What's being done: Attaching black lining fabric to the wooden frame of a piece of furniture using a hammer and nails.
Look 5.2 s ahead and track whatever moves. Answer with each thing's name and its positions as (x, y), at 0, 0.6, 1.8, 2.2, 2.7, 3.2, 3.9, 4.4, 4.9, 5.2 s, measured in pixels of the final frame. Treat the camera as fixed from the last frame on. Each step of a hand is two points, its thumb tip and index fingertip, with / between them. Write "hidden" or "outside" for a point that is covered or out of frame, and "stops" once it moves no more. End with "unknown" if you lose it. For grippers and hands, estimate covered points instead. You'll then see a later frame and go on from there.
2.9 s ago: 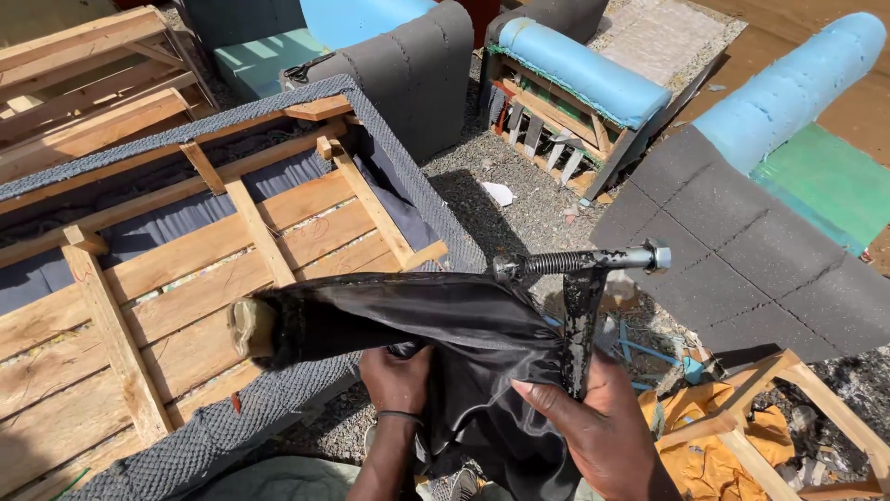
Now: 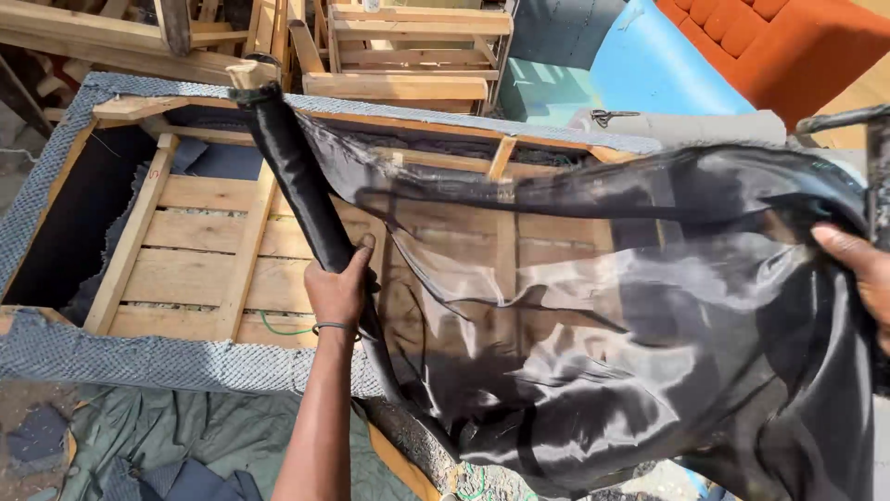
roll of black lining fabric: (556, 299) (467, 308) (422, 316) (476, 331) (442, 329) (448, 298) (408, 354) (384, 291) (387, 289) (448, 317)
metal hammer with bolt head: hidden (607, 230) (577, 282) (581, 276) (633, 270) (768, 230) (509, 341) (565, 264) (629, 255) (657, 290)
left hand: (376, 240)/(365, 260) (454, 292)/(443, 282) (364, 304)/(347, 294) (429, 323)/(394, 279) (354, 308)/(336, 318) (325, 282)/(297, 309) (408, 334)/(428, 323) (376, 279)/(349, 278) (332, 310)/(318, 303) (373, 289)/(336, 258)

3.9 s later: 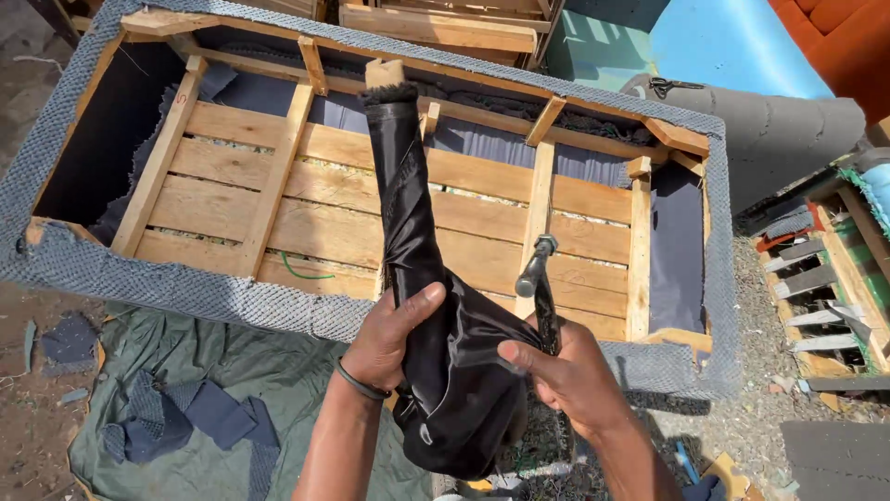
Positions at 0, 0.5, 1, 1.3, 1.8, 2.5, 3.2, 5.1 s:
roll of black lining fabric: (438, 313) (427, 245) (431, 244) (494, 282) (644, 275) (543, 289) (620, 254) (522, 303)
metal hammer with bolt head: (545, 313) (648, 239) (726, 237) (781, 284) (688, 321) (631, 343) (584, 359) outside
left hand: (442, 294)/(462, 284) (415, 231)/(386, 227) (367, 259)/(352, 250) (408, 242)/(372, 204) (483, 271)/(464, 235) (524, 329)/(520, 304) (536, 330)/(532, 280) (411, 197)/(370, 179)
right hand: (498, 345)/(534, 348) (522, 321)/(555, 330) (637, 243)/(646, 255) (672, 331)/(669, 332) unknown

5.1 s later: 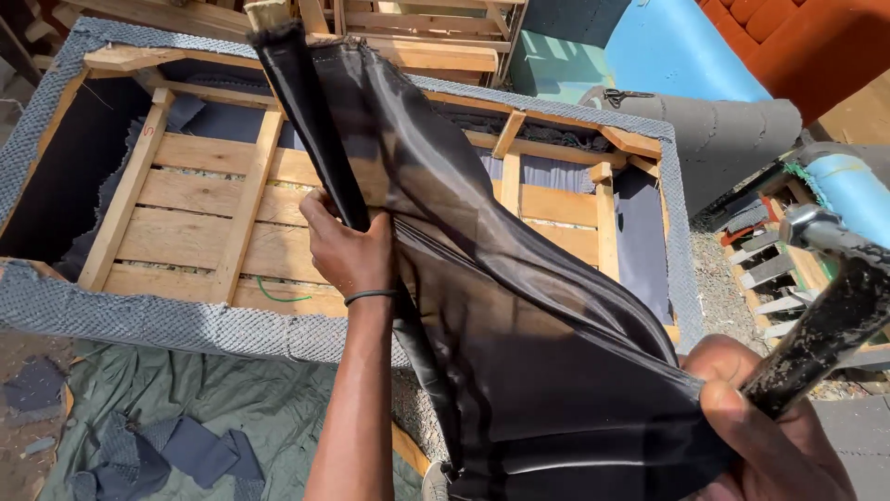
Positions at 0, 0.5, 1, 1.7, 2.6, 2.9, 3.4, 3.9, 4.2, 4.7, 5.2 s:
roll of black lining fabric: (480, 306) (507, 319) (536, 300) (487, 276) (455, 209) (507, 194) (543, 180) (537, 179) (510, 191) (361, 189) (353, 230)
metal hammer with bolt head: (814, 334) (827, 390) (838, 434) (554, 275) (623, 214) (719, 191) (743, 118) (765, 158) (740, 136) (605, 222) (521, 335)
left hand: (374, 214)/(333, 199) (293, 199)/(251, 186) (355, 186)/(337, 205) (458, 311)/(445, 293) (398, 219)/(381, 236) (400, 215)/(362, 226) (393, 182)/(402, 189) (387, 181)/(366, 195) (356, 205)/(334, 206) (185, 97)/(156, 155) (110, 25)/(103, 10)

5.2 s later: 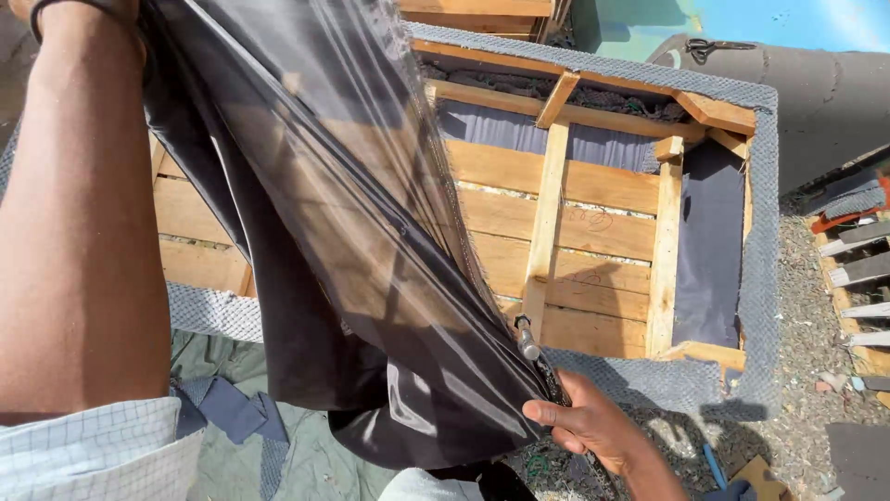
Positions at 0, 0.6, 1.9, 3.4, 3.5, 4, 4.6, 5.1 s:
roll of black lining fabric: (348, 244) (379, 267) (399, 236) (472, 247) (456, 266) (535, 319) (563, 272) (575, 231)
metal hammer with bolt head: (542, 369) (519, 223) (605, 347) hidden (596, 453) (644, 365) outside (702, 178)
left hand: outside (507, 269)/(504, 242) unknown
right hand: (529, 405)/(555, 359) (493, 234)/(500, 231) (586, 379)/(614, 356) (579, 326)/(590, 328) (564, 359)/(566, 366) (627, 408)/(641, 393) (880, 370)/(882, 366) (696, 211)/(719, 190)

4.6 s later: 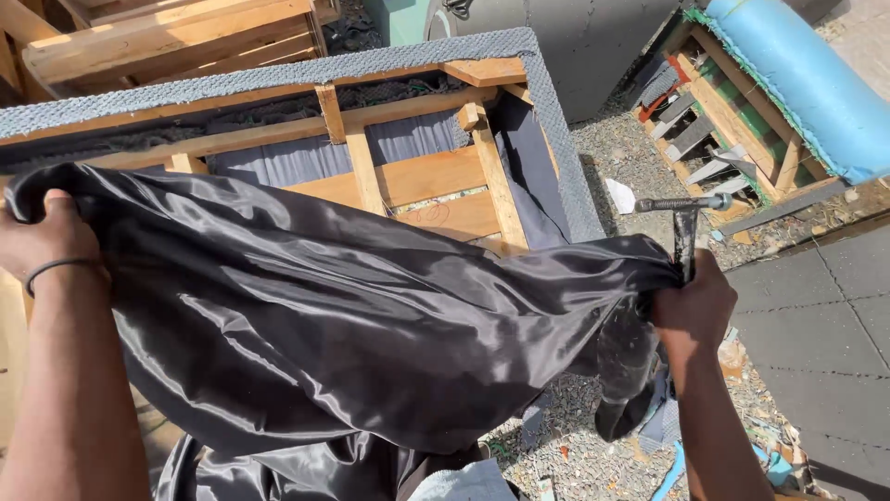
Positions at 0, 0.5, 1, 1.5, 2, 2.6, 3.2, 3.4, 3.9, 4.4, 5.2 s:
roll of black lining fabric: (348, 327) (363, 263) (348, 300) (328, 305) (335, 272) (338, 276) (339, 263) (336, 263) (347, 228) (368, 191) (374, 149)
metal hammer with bolt head: (684, 244) (463, 154) (528, 248) (483, 248) (481, 206) (484, 218) (484, 246) (513, 249) (535, 186) (552, 168) (524, 132)
left hand: (86, 167)/(62, 182) (428, 199)/(428, 187) (367, 295)/(338, 280) (371, 247)/(345, 255) (415, 284)/(411, 292) (405, 245)/(399, 263) (485, 263)/(486, 272) (468, 251)/(472, 254) (477, 210)/(490, 204) (468, 120)/(468, 140) (480, 111)/(483, 118)
right hand: (662, 279)/(664, 272) (468, 191)/(483, 159) (520, 260)/(526, 258) (476, 277)/(480, 283) (478, 229)/(478, 234) (471, 235)/(469, 234) (473, 266)/(472, 272) (496, 275)/(490, 278) (510, 218)/(500, 226) (528, 184)/(527, 189) (488, 148)/(482, 151)

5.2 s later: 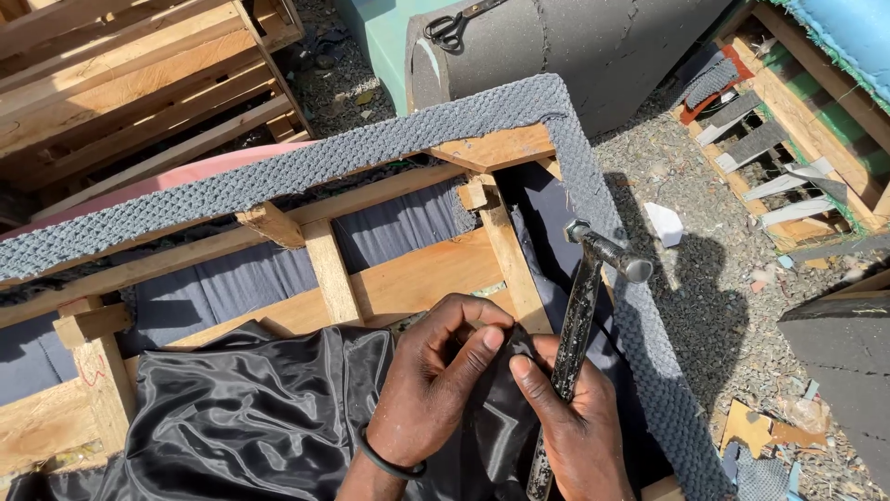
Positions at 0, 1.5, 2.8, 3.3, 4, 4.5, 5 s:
roll of black lining fabric: (306, 417) (301, 419) (334, 385) (463, 323) (502, 255) (506, 251) (508, 242)
metal hammer with bolt head: (577, 320) (600, 308) (590, 281) (613, 265) (597, 141) (596, 142) (609, 153)
left hand: (499, 330)/(505, 323) (506, 319)/(501, 326) (517, 273)/(510, 280) (537, 183)/(515, 202) (531, 98)/(524, 94) (534, 97)/(532, 88) (543, 97)/(537, 88)
right hand: (516, 360)/(504, 342) (524, 360)/(530, 335) (541, 316)/(520, 300) (569, 283)/(561, 290) (577, 175)/(579, 170) (575, 172)/(578, 169) (581, 178)/(584, 175)

